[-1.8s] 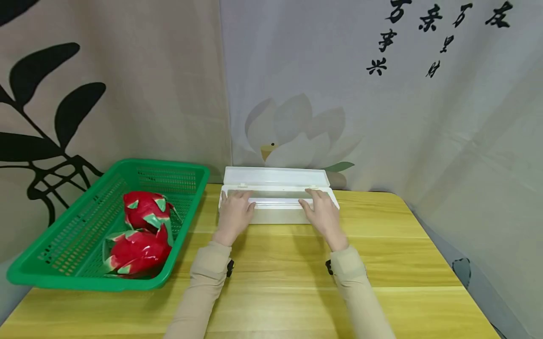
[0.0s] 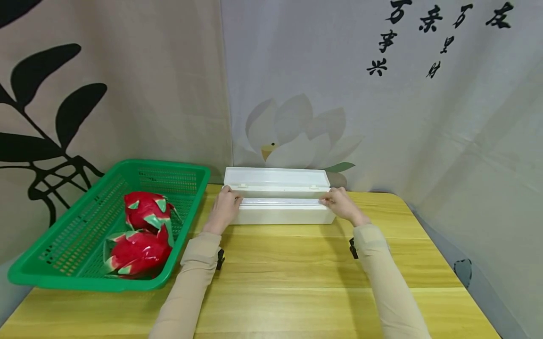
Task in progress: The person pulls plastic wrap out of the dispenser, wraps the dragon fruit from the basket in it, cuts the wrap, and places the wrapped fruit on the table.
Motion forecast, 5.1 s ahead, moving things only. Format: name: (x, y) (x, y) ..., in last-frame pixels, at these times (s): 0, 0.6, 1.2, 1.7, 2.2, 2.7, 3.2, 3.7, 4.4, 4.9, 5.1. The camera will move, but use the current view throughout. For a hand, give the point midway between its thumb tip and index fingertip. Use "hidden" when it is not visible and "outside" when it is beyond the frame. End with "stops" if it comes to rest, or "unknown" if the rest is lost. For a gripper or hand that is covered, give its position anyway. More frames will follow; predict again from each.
clear plastic wrap sheet: (281, 199) (281, 195) (281, 193) (282, 191) (282, 190) (282, 187) (282, 185) (282, 183) (282, 180) (283, 177) (283, 176)
left hand: (238, 199) (239, 192) (238, 188) (238, 185) (239, 180) (237, 176) (235, 171) (235, 167) (235, 160) (234, 154) (234, 152)
right hand: (315, 202) (315, 193) (316, 190) (318, 187) (319, 183) (321, 178) (323, 174) (325, 170) (328, 163) (330, 158) (331, 155)

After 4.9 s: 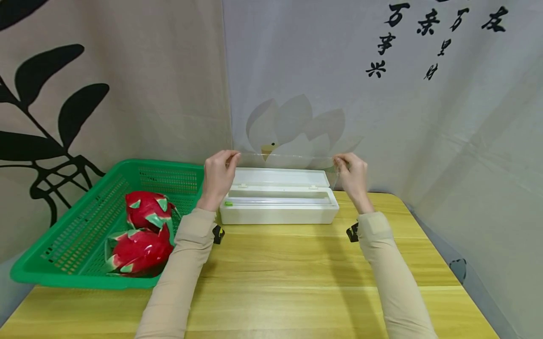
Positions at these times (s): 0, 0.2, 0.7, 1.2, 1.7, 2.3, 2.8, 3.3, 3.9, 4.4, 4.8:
clear plastic wrap sheet: (283, 177) (283, 175) (283, 172) (284, 171) (284, 169) (286, 165) (285, 163) (286, 160) stops
left hand: (235, 154) (235, 152) (234, 145) (234, 141) (234, 137) (235, 130) (234, 125) (233, 119) (231, 111) (230, 106) (228, 111)
right hand: (330, 158) (331, 155) (332, 149) (334, 145) (336, 140) (339, 135) (343, 128) (346, 121) (350, 114) (354, 108) (361, 114)

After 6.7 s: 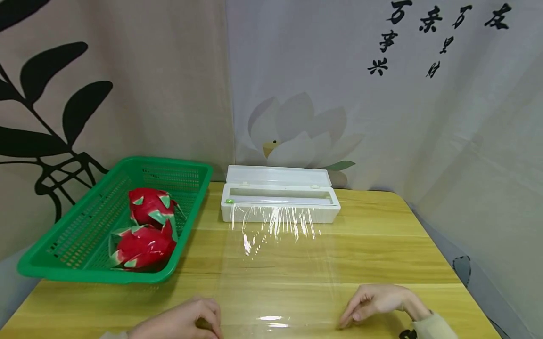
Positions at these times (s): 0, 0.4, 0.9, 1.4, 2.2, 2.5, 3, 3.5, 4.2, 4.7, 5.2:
clear plastic wrap sheet: (280, 264) (282, 265) (283, 267) (282, 271) (279, 274) stops
red dragon fruit with green tips: (145, 246) (145, 246) (145, 246) (145, 246) (145, 246) (145, 246) (145, 246) (149, 245) (152, 233) (163, 216) (200, 217)
left hand: outside (222, 332) (227, 335) outside (218, 332) (211, 290) (151, 247) (151, 254) (155, 238) (165, 219) (201, 222)
right hand: (343, 320) (349, 319) (354, 324) (331, 291) (323, 308) (323, 308) unknown

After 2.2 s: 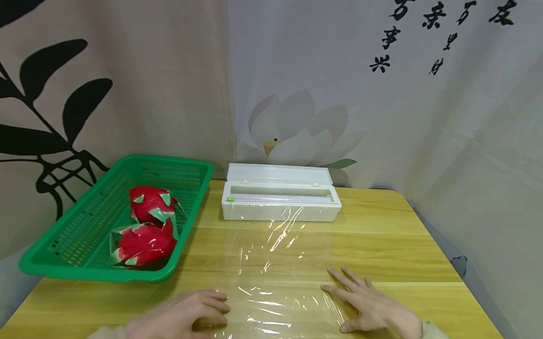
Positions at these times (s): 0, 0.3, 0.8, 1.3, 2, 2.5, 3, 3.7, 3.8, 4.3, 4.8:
red dragon fruit with green tips: (146, 243) (146, 243) (146, 243) (149, 244) (152, 233) (162, 215) (200, 216) (261, 246) (269, 251) (285, 268) (292, 272)
left hand: (219, 330) (212, 289) (152, 245) (152, 252) (156, 236) (166, 218) (201, 221) (261, 249) (270, 255) (289, 272) (307, 275)

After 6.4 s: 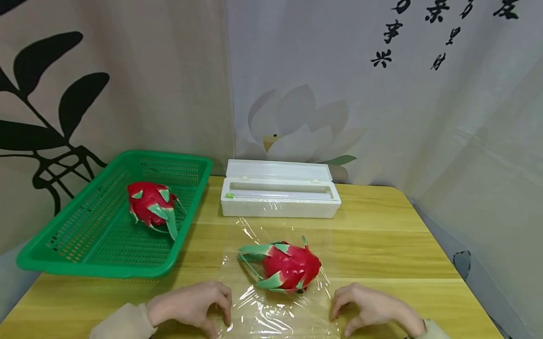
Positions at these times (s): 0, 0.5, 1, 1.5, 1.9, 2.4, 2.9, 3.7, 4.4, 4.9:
clear plastic wrap sheet: (280, 273) (280, 272) (280, 267) (282, 263) (284, 261) (285, 259) (284, 259) (285, 254) (285, 245) (283, 237)
red dragon fruit with green tips: (288, 267) (288, 267) (288, 267) (288, 267) (288, 267) (288, 267) (290, 267) (290, 262) (290, 248) (288, 242)
left hand: (218, 333) (222, 327) (222, 311) (233, 281) (245, 265) (260, 259) (268, 263) (272, 269) (275, 253) (275, 246)
right hand: (332, 327) (333, 322) (334, 315) (326, 287) (319, 274) (313, 268) (312, 266) (309, 253) (309, 237) (310, 230)

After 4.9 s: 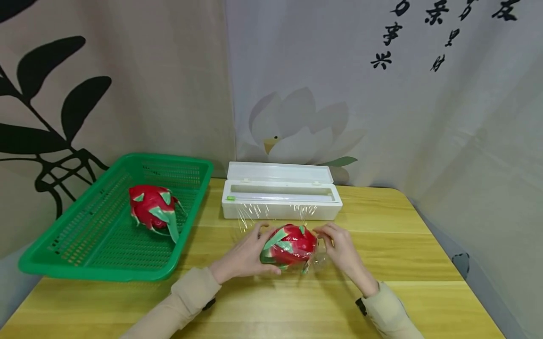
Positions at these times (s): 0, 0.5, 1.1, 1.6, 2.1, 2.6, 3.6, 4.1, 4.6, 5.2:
red dragon fruit with green tips: (289, 245) (288, 242) (287, 236) (285, 231) (284, 232) (287, 235) (282, 240) stops
left hand: (276, 249) (275, 244) (273, 236) (272, 231) (270, 231) (272, 234) (226, 196) stops
right hand: (311, 232) (294, 236) (292, 224) (288, 218) (287, 218) (292, 228) (273, 202) (243, 193) (229, 198) (228, 201)

